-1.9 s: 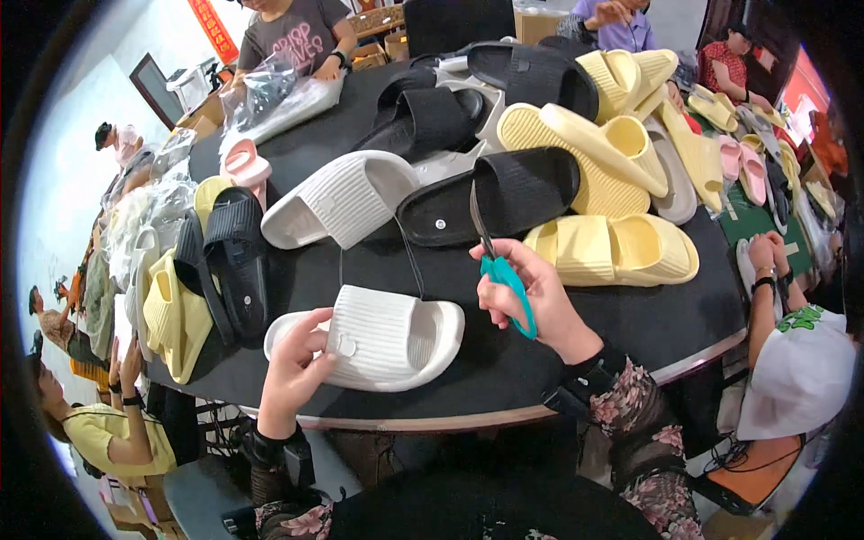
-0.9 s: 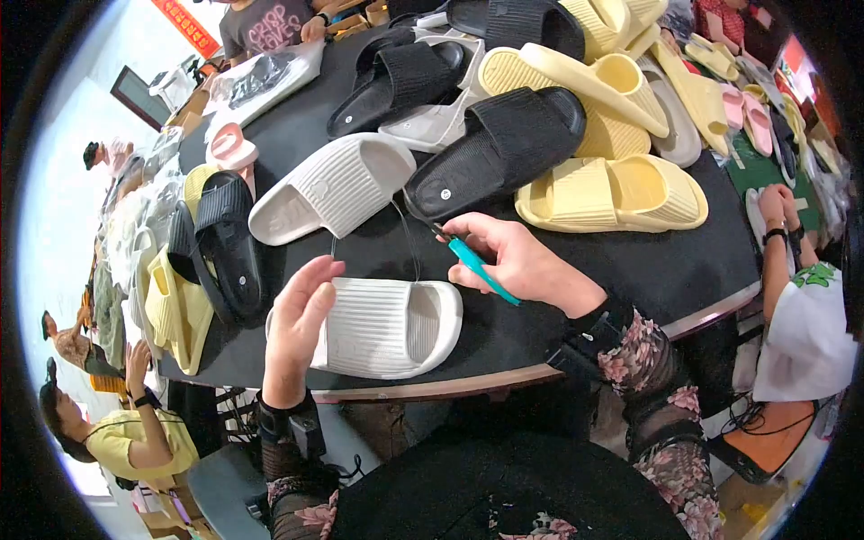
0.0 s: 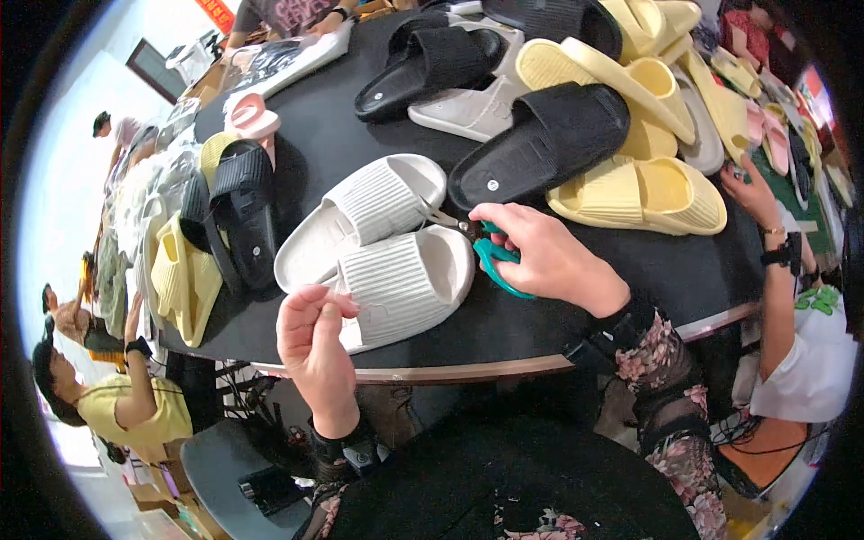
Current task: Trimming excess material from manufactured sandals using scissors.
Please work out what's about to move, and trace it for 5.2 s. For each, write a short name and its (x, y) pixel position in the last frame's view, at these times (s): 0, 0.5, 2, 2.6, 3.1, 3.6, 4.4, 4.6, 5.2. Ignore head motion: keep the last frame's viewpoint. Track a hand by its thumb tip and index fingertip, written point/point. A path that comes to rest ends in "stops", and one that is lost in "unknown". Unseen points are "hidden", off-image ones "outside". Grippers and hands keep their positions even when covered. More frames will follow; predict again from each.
teal-handled scissors: (481, 238) (413, 259) (478, 207) (462, 221) (452, 224) (454, 217) (437, 272) stops
white ribbed sandal: (391, 288) (374, 313) (376, 307) (376, 307) (382, 302) (383, 283) (349, 289) (354, 290) (356, 293)
white ribbed sandal: (359, 213) (350, 229) (360, 228) (360, 228) (360, 228) (325, 220) (265, 261) (271, 258) (278, 256)
thin tie string: (371, 256) (346, 285) hidden hidden hidden hidden hidden hidden hidden
left hand: (327, 304)/(319, 286) (342, 314)/(335, 296) (306, 403)/(305, 396) (263, 380)/(255, 369) (345, 277)/(346, 256) (352, 274)/(345, 244) (316, 312)/(283, 279) (327, 314)/(292, 280) (337, 311)/(300, 280)
right hand: (489, 256)/(478, 219) (435, 273)/(407, 237) (462, 231)/(461, 193) (458, 243)/(455, 206) (449, 244)/(446, 204) (448, 240)/(445, 196) (447, 288)/(428, 251) stops

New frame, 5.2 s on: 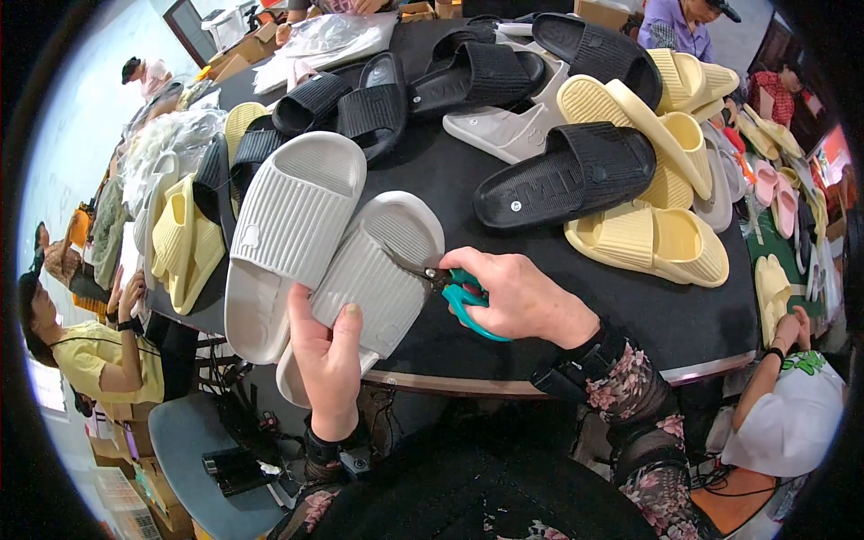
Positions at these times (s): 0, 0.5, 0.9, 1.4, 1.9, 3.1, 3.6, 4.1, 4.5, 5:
teal-handled scissors: (450, 282) (453, 279) (458, 261) (467, 256) (481, 245) (654, 207) (705, 203) (629, 191) (535, 195) (596, 192)
white ribbed sandal: (367, 289) (372, 293) (380, 298) (392, 304) (398, 314) (394, 329) (349, 286) (377, 317) (386, 314) (431, 346)
white ribbed sandal: (292, 238) (300, 233) (316, 228) (341, 219) (360, 210) (505, 187) (534, 224) (512, 246) (466, 257) (521, 276)
left hand: (348, 304)/(314, 266) (361, 313)/(326, 266) (370, 314)/(334, 266) (377, 317)/(355, 269) (390, 324)/(373, 270) (402, 329)/(417, 287) (399, 370)/(408, 360) (358, 382)/(334, 297) (353, 384)/(332, 303) (374, 369)/(375, 307)
right hand: (455, 298)/(449, 264) (458, 291)/(450, 260) (462, 278)/(456, 242) (467, 275)/(465, 236) (482, 265)/(480, 221) (633, 201)/(649, 163) (684, 213)/(687, 173) (614, 210)/(611, 177) (518, 223)/(512, 193) (572, 211)/(574, 177)

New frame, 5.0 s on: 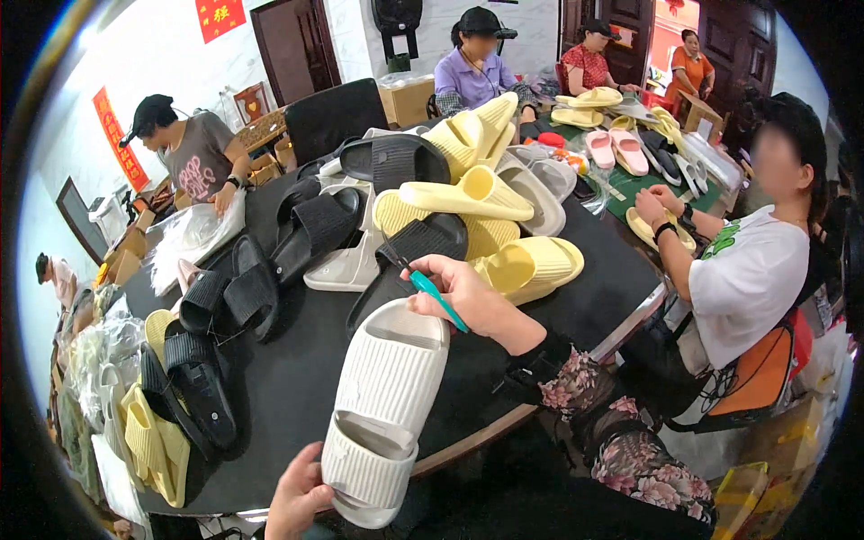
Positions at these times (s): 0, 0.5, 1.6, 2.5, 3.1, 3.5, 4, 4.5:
teal-handled scissors: (421, 281) (493, 239) (449, 301) (440, 305) (435, 438) (429, 452) (426, 452) (439, 427)
white ribbed sandal: (371, 452) (343, 352) (396, 126) stops
white ribbed sandal: (394, 371) (374, 232) (391, 116) stops
black ribbed sandal: (254, 288) (254, 288) (247, 257) (350, 339) (352, 357) (354, 372) (356, 379) (355, 381)
black ribbed sandal with size sticker: (205, 300) (205, 300) (204, 299) (296, 365) (301, 389) (302, 398) (305, 401) (307, 403)
thin tie string: hidden hidden hidden (351, 371) (346, 430) (349, 449) (344, 460) (318, 507)
left hand: (338, 486)/(319, 444) (287, 367)/(308, 348) (255, 272)/(247, 264) (348, 369)/(347, 370) (355, 438)/(359, 439) (360, 454)/(367, 454) (360, 462)/(367, 462) (322, 519)/(328, 520)
right hand: (409, 306)/(402, 278) (477, 246)/(473, 227) (438, 315)/(432, 292) (433, 320)/(422, 299) (451, 456)/(420, 446) (440, 469)/(416, 463) (432, 469)/(417, 463) (446, 450)/(426, 436)

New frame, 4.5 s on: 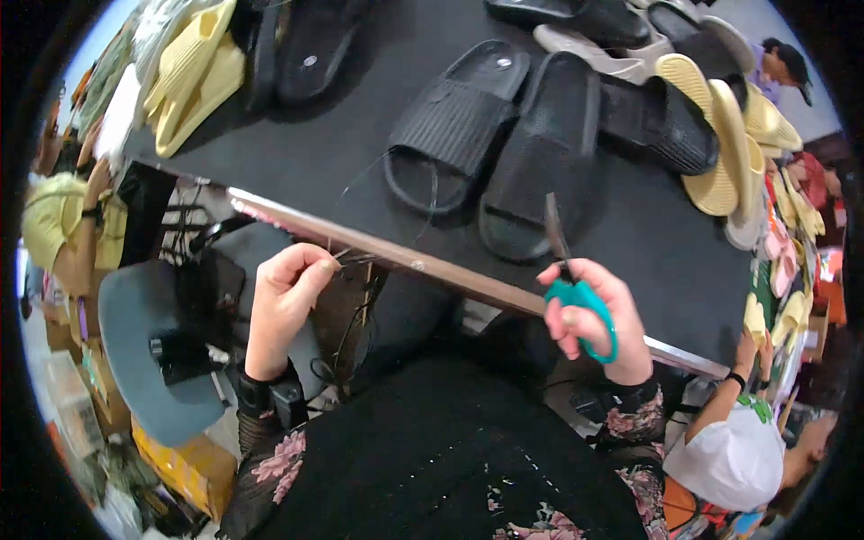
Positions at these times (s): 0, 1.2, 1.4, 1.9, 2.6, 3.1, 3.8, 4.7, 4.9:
teal-handled scissors: (570, 283) (671, 174) (653, 145) (661, 151) (602, 171) (597, 144) (574, 166) (584, 192) (611, 237)
black ribbed sandal: (543, 155) (543, 155) (550, 156) (528, 105) (388, 21) (512, 73) (530, 108) (416, 104) (429, 116)
black ribbed sandal with size sticker: (455, 127) (460, 112) (452, 146) (443, 190) (501, 92) (514, 154) (528, 184) (493, 199) (493, 199)
left hand: (327, 266)/(331, 271) (486, 174)/(504, 112) (517, 182)/(522, 144) (515, 138)/(477, 135) (449, 115)/(422, 57) (441, 136)/(438, 89) (486, 197)/(484, 166) (314, 119)/(327, 116) (322, 128)/(336, 126)
right hand: (554, 312)/(542, 277) (662, 203)/(642, 155) (640, 157)/(626, 130) (657, 158)/(641, 132) (589, 195)/(603, 146) (582, 159)/(601, 127) (572, 190)/(589, 163) (576, 206)/(585, 178) (592, 243)/(605, 207)

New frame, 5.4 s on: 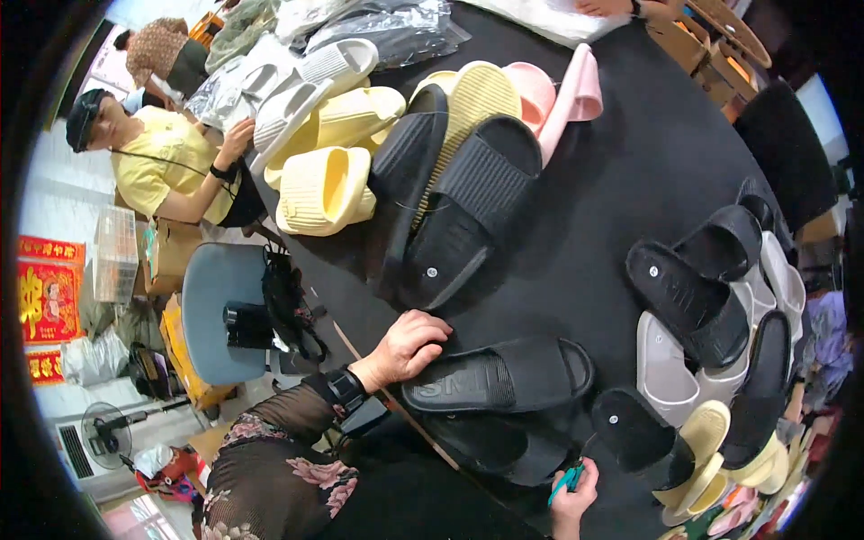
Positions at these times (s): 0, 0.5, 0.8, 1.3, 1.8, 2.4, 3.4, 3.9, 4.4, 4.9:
teal-handled scissors: (571, 475) (575, 481) (576, 484) (569, 476) (571, 476) (579, 458) (609, 471) (589, 465) (576, 463) (587, 471)
right hand: (560, 473)/(584, 459) (566, 479)/(588, 463) (566, 480)/(590, 466) (556, 474)/(581, 461) (555, 475)/(581, 459) (564, 461)/(588, 450) (594, 470)/(621, 458) (580, 467)/(603, 451) (571, 486)/(586, 472) (498, 523)/(492, 518)

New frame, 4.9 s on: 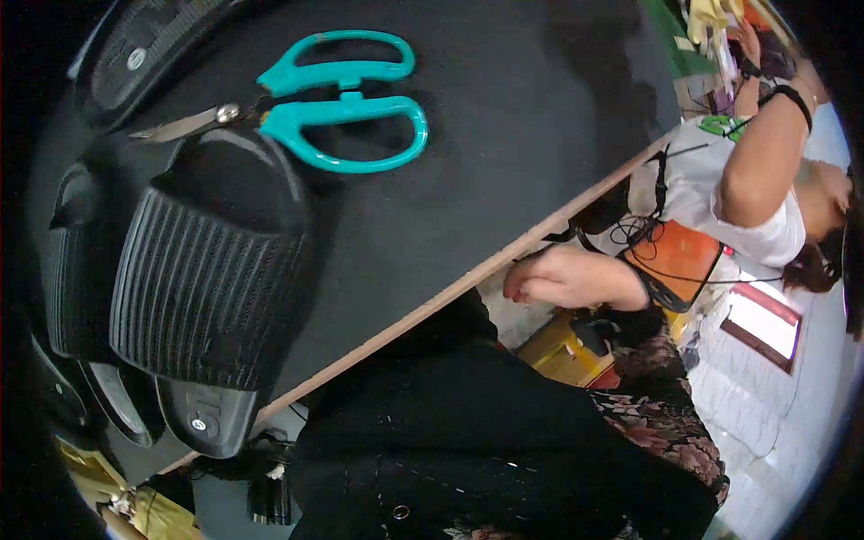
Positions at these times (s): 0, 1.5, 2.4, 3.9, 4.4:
teal-handled scissors: (304, 105) (304, 105) (304, 105) (279, 47) (200, 65)
black ribbed sandal: (84, 290) (84, 290) (84, 290) (84, 290) (56, 312)
black ribbed sandal with size sticker: (213, 290) (213, 290) (213, 290) (167, 264) (124, 267)
left hand: (343, 382)/(353, 381) (322, 438)/(335, 431) (262, 447)/(274, 440) (94, 386)/(62, 328) (68, 387)/(51, 333)
right hand: (526, 290)/(514, 294) (587, 307)/(580, 307) (481, 243)/(471, 226) (384, 112)/outside unknown

